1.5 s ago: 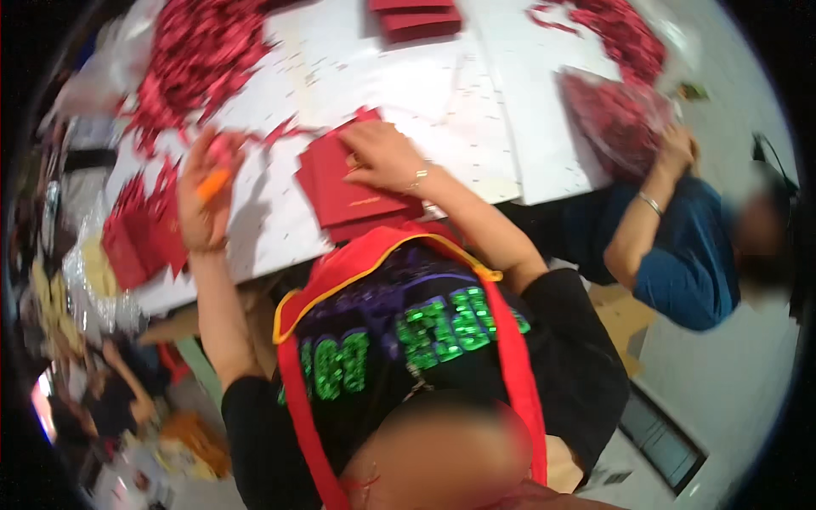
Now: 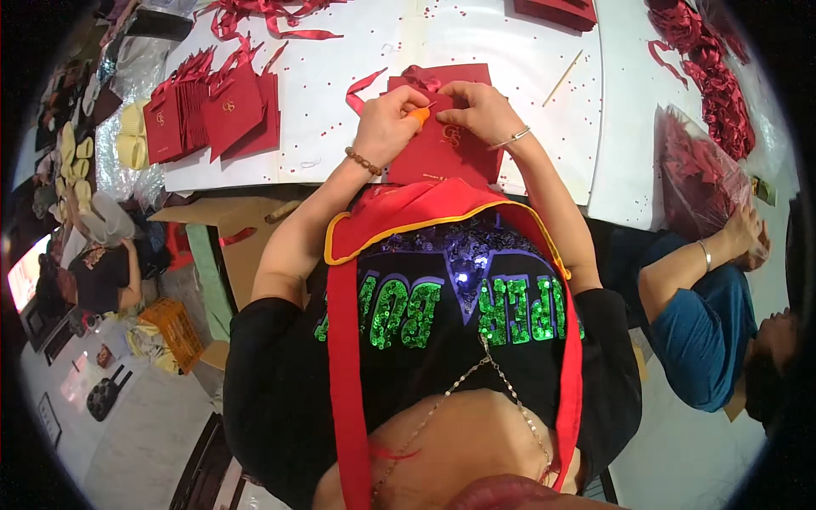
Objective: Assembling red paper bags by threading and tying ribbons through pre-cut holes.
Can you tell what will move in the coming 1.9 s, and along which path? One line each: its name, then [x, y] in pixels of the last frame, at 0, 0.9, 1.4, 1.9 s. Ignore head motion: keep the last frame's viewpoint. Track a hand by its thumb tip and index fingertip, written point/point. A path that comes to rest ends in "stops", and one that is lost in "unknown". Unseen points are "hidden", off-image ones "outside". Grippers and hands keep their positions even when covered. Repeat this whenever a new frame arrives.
red satin ribbon: [380, 87] [386, 87] [392, 83] [395, 78]
right hand: [442, 115]/[444, 95] [442, 114]/[440, 90] [433, 119]/[427, 97] [430, 119]/[426, 102]

